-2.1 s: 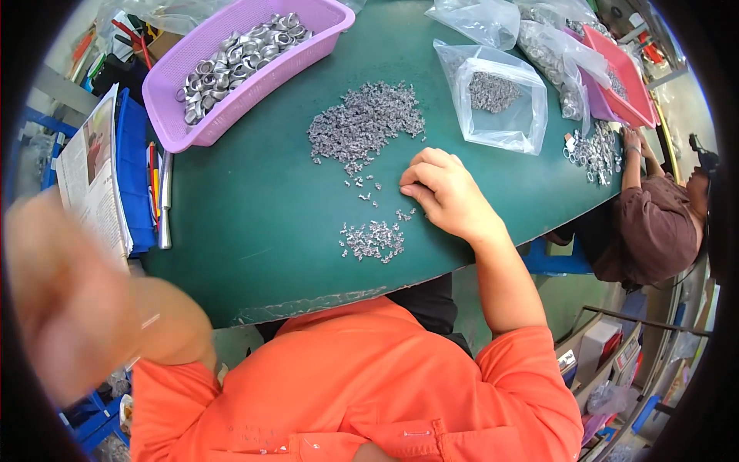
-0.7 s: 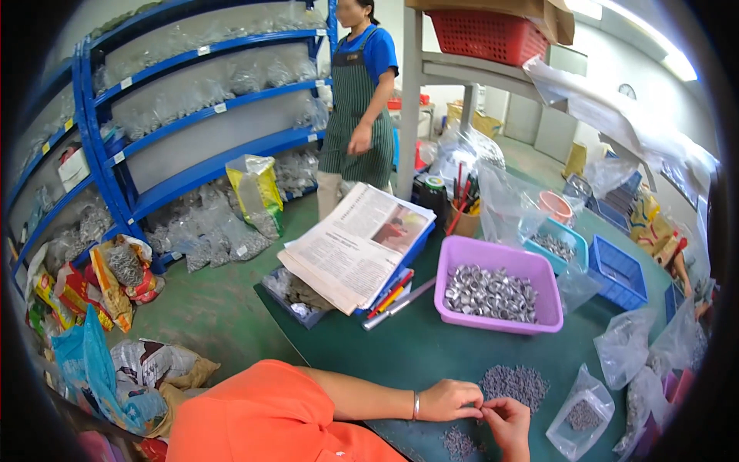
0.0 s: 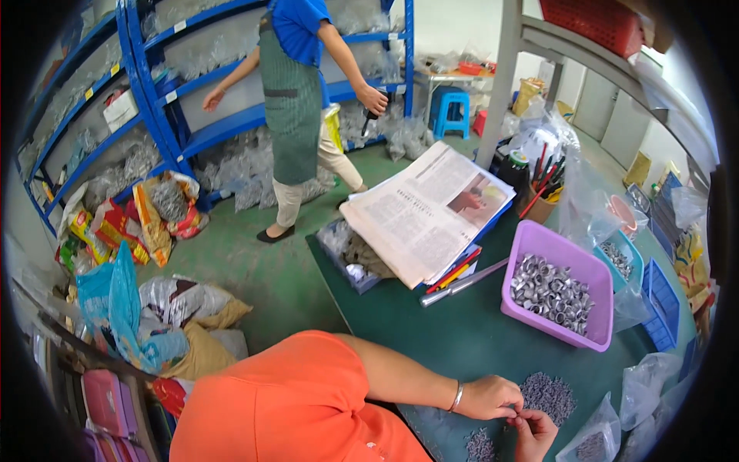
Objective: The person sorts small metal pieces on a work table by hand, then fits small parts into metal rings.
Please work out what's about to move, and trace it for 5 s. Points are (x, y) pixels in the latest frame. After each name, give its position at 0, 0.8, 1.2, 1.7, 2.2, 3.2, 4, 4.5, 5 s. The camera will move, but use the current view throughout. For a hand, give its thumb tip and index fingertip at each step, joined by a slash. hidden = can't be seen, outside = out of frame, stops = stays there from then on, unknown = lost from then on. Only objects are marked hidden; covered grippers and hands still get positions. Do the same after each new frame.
left hand: (511, 416)/(515, 409) (517, 418)/(517, 414) (518, 414)/(518, 411) (492, 396)/(491, 392) (424, 364)/(420, 364) (427, 355)/(422, 356) (444, 364)/(444, 362) (507, 409)/(513, 403) (502, 411)/(508, 404)
right hand: (519, 419)/(519, 415) (521, 419)/(526, 416) (523, 418)/(526, 415) (526, 416)/(528, 411) (534, 402)/(537, 398) (537, 388)/(538, 383) (522, 404)/(522, 400) (516, 411)/(530, 405) (510, 418)/(518, 409)

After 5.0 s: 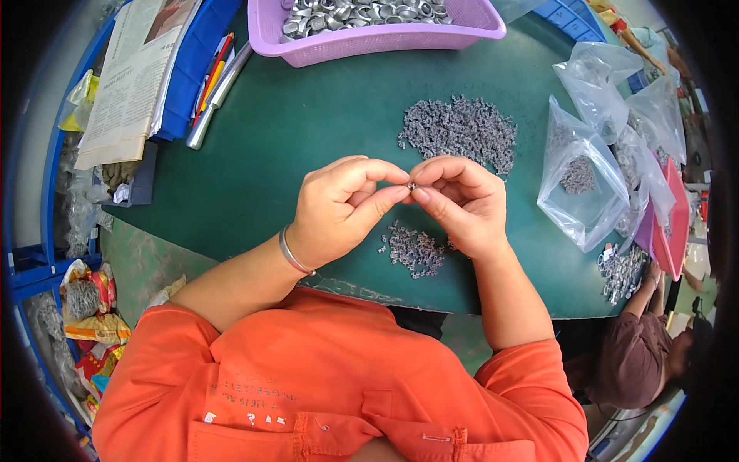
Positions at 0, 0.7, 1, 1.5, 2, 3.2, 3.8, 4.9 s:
left hand: (401, 191)/(399, 177) (396, 189)/(394, 177) (397, 190)/(396, 180) (392, 197)/(395, 187) (401, 232)/(409, 229) (410, 219)/(417, 214) (410, 191)/(415, 185) (406, 176)/(409, 166)
right hand: (420, 194)/(420, 176) (419, 190)/(423, 167) (417, 194)/(433, 163) (454, 192)/(452, 188) (455, 216)/(452, 208) (458, 212)/(458, 205) (447, 187)/(444, 181) (453, 197)/(453, 191)

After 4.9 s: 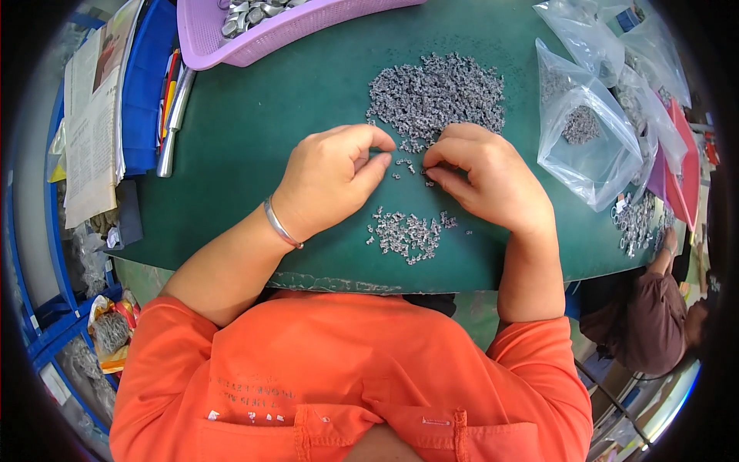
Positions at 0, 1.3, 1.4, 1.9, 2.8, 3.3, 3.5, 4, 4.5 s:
left hand: (384, 157)/(386, 145) (385, 176)/(393, 168) (379, 170)/(388, 163) (386, 185)/(396, 174) (387, 173)/(395, 164) (392, 173)/(404, 158) (386, 167)/(397, 148) (383, 170)/(395, 155) (370, 172)/(383, 156)
right hand: (441, 171)/(439, 164) (454, 177)/(452, 171) (448, 183)/(447, 174) (450, 174)/(447, 168) (433, 185)/(430, 175) (434, 168)/(426, 159) (432, 160)/(425, 150) (416, 167)/(414, 158) (400, 164)/(406, 155)

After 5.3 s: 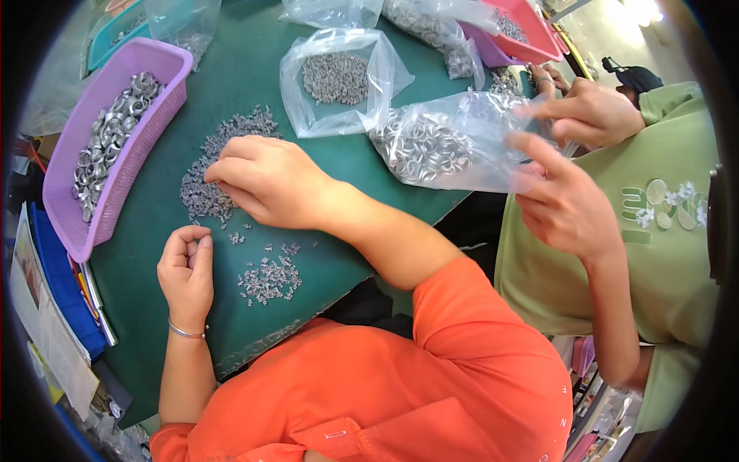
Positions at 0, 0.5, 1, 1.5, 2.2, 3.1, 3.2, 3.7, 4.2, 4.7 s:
clear plastic bag of metal rings: (448, 142) (448, 142) (423, 141) (437, 145) (437, 136) (431, 149) stops
silver signet ring: hidden hidden hidden hidden hidden (389, 219) (386, 220) (341, 225) (341, 227) (339, 238)
silver signet ring: hidden hidden hidden hidden hidden (395, 232) (391, 231) (359, 226) (360, 237) (355, 236)
left hand: (205, 239)/(205, 231) (164, 213)/(220, 188) (222, 225)/(227, 209) (184, 134)/(196, 119) (473, 202)/(490, 190) (381, 237)/(388, 209) (376, 237)/(382, 213) (339, 243)/(332, 236) (339, 246)/(334, 236) (342, 252)/(336, 225)
right hand: (226, 192)/(214, 183) (524, 172)/(550, 117) (437, 171)/(441, 164) (400, 155)/(408, 146) (394, 160)/(407, 154) (402, 228)/(394, 214) (398, 230)/(390, 215) (376, 224)/(364, 198) (355, 230)/(353, 217) (352, 234)/(355, 223)

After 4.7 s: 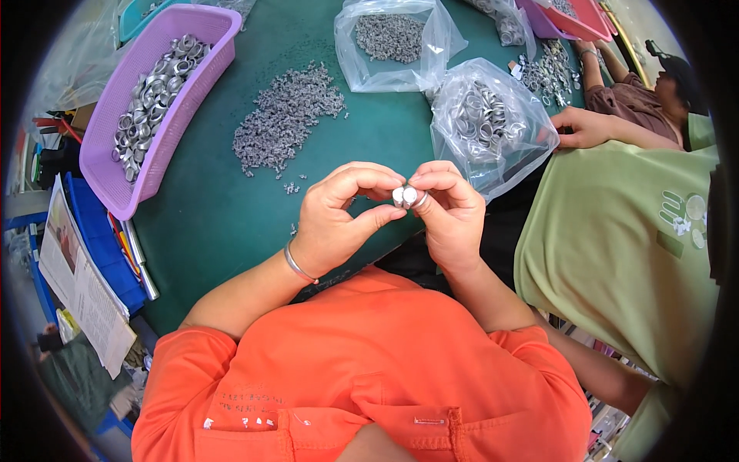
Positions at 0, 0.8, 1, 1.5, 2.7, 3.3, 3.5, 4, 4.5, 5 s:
clear plastic bag of metal rings: (490, 124) (490, 124) (490, 124) (490, 124) (490, 124) (490, 124) (490, 124) (491, 120) (475, 129) (475, 129)
silver signet ring: (398, 196) (399, 202) (399, 204) (402, 203) (388, 191) (370, 192) (367, 189) (377, 200) (362, 190) (367, 195)
silver signet ring: (413, 196) (410, 202) (411, 203) (413, 204) (416, 182) (410, 187) (407, 185) (378, 180) (368, 184) (405, 185)
left hand: (399, 210)/(397, 184) (399, 214)/(395, 161) (401, 213)/(395, 159) (404, 212)/(396, 154) (379, 173)/(396, 164) (404, 204)/(402, 188) (402, 200)/(400, 179) (373, 167)/(388, 170) (397, 190)/(398, 180) (404, 203)/(401, 192)
right hand: (411, 194)/(415, 183) (403, 196)/(418, 190) (405, 197)/(424, 194) (406, 197)/(411, 188) (416, 181)/(432, 160) (440, 179)/(452, 158) (486, 131)/(486, 121) (467, 147)/(479, 140) (494, 149)/(501, 151) (415, 199)/(424, 194)

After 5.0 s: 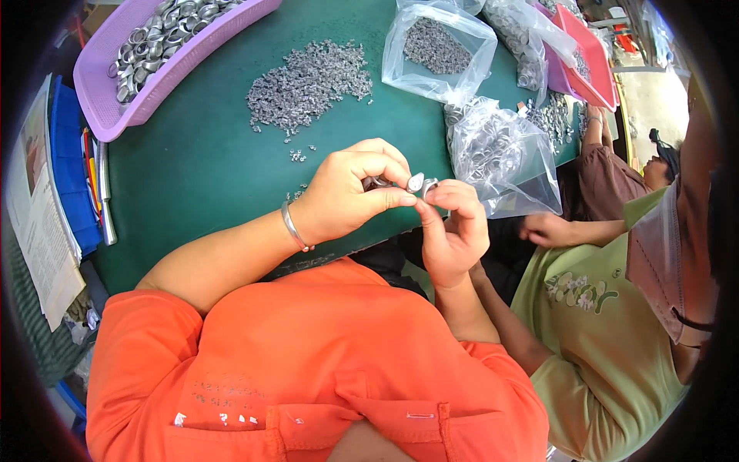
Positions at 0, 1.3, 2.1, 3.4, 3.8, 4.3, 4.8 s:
clear plastic bag of metal rings: (499, 156) (499, 156) (487, 141) (502, 144) stops
silver signet ring: (415, 182) (395, 176) (394, 170) (375, 172) (381, 192) (376, 175) (378, 171)
silver signet ring: (428, 187) (416, 179) (415, 182) (384, 174) (413, 163) (420, 171) (397, 143)
silver signet ring: hidden hidden hidden (463, 170) (420, 177) (446, 180) (443, 175)
left hand: (409, 199)/(409, 188) (413, 199)/(415, 180) (410, 201)/(424, 174) (409, 177)/(403, 177) (408, 154)/(409, 173) (408, 188)/(409, 175) (380, 130)/(403, 142)
right hand: (417, 199)/(430, 196) (427, 177)/(432, 169) (467, 166)/(474, 155) (457, 176)/(467, 169) (417, 179)/(430, 172) (435, 173)/(438, 157) (438, 166)/(448, 154)

